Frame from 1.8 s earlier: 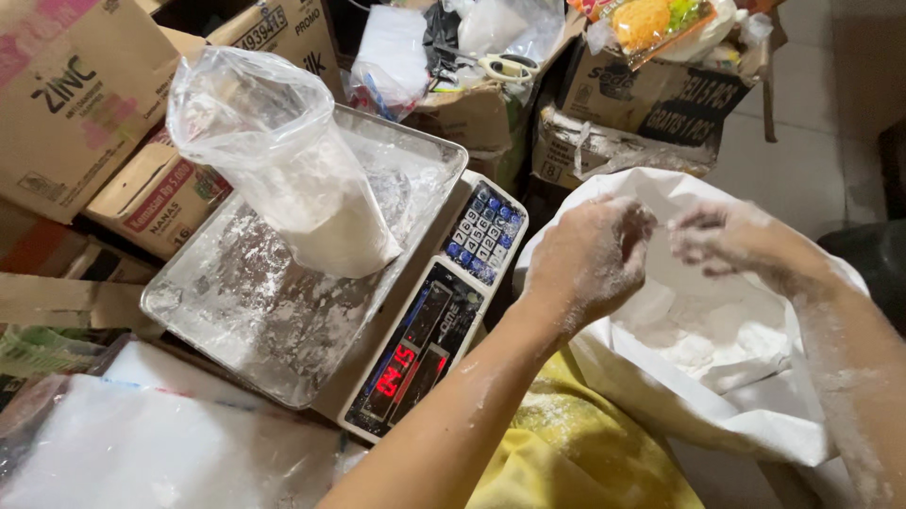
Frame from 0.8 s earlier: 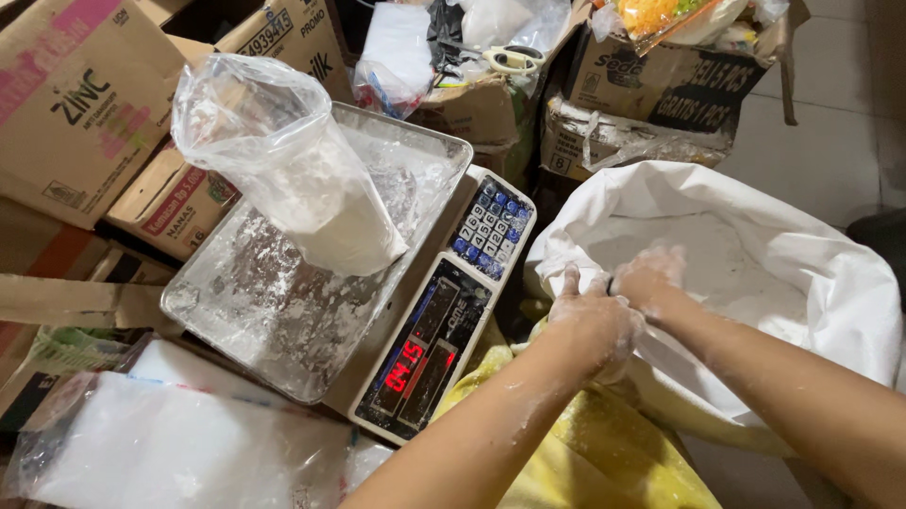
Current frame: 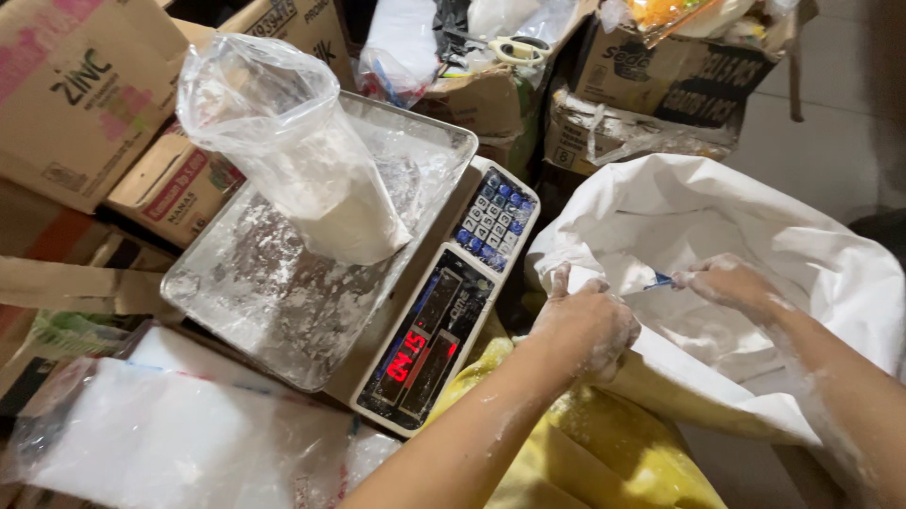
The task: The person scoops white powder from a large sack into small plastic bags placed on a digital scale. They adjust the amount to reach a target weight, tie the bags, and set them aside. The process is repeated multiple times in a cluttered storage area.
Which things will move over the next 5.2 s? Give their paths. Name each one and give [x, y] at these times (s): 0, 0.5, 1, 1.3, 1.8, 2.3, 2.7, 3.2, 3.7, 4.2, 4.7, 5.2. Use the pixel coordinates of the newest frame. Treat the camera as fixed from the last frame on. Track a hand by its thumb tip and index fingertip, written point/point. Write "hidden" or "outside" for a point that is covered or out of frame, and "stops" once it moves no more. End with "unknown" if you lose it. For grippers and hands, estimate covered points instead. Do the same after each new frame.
blue plastic scoop: [641, 279] [680, 252] [635, 150] [497, 120] [447, 39] [318, 69] [260, 116] [270, 95] [313, 53] [426, 35] [750, 250] [729, 272]
left hand: [603, 362]/[618, 353] [630, 358]/[647, 317] [546, 220]/[532, 164] [402, 170]/[373, 112] [212, 152]/[158, 100] [238, 138]/[210, 94] [169, 113]/[211, 93] [153, 97]/[210, 96] [213, 127]/[162, 109] [397, 149]/[371, 95] [707, 307]/[713, 275] [695, 354]/[700, 331]
right hand: [683, 281]/[681, 283] [750, 271]/[750, 281] [733, 137]/[737, 159] [585, 88]/[590, 114] outside/[560, 27] [349, 21]/[379, 16] [291, 104]/[310, 91] [342, 84]/[351, 57] [418, 70]/[425, 63] [534, 88]/[528, 105] [809, 253]/[832, 252] [682, 329]/[691, 318]

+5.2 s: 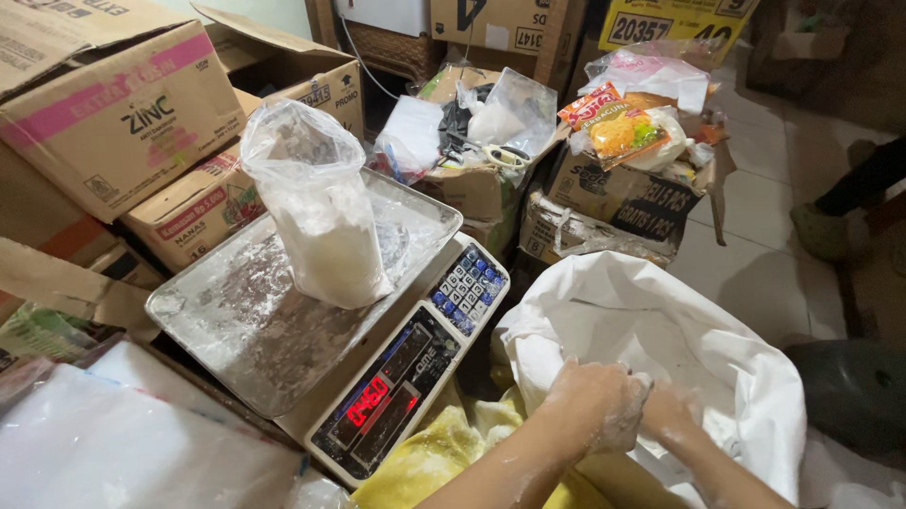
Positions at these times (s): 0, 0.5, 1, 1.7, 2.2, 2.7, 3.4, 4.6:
blue plastic scoop: [662, 356] [648, 373] [637, 388] [645, 357] [617, 266] [482, 176] [320, 157] [328, 143]
left hand: [623, 419]/[629, 400] [631, 418]/[631, 400] [620, 382]/[623, 351] [593, 322]/[586, 293] [528, 262]/[512, 236] [385, 219]/[360, 184] [228, 228]/[203, 211] [200, 241]/[223, 232]
right hand: [626, 410]/[635, 401] [647, 408]/[656, 406] [659, 393]/[671, 398] [702, 387]/[717, 401] [697, 285]/[696, 303] [571, 170]/[573, 182] [351, 124]/[373, 112] [402, 117]/[420, 124]

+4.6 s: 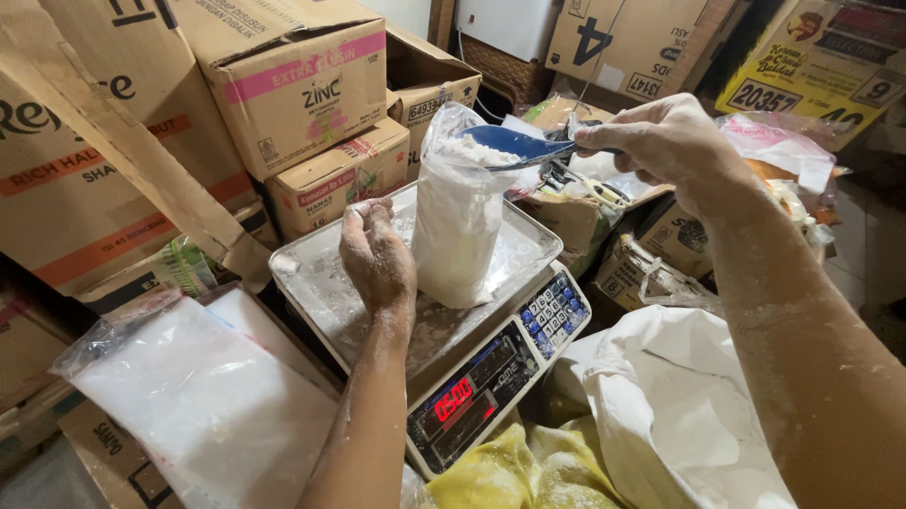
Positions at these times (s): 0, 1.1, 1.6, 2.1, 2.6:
blue plastic scoop: [504, 147] [560, 153] [698, 223] [754, 453] [682, 481]
left hand: [373, 208]/[387, 204] [547, 218]/[559, 213] [700, 300]/[707, 302] [748, 405]/[750, 406] [699, 425]/[726, 411]
right hand: [584, 137]/[591, 146] [650, 168]/[647, 181] [804, 268]/[797, 281] [820, 465]/[839, 466] [719, 502]/[706, 487]

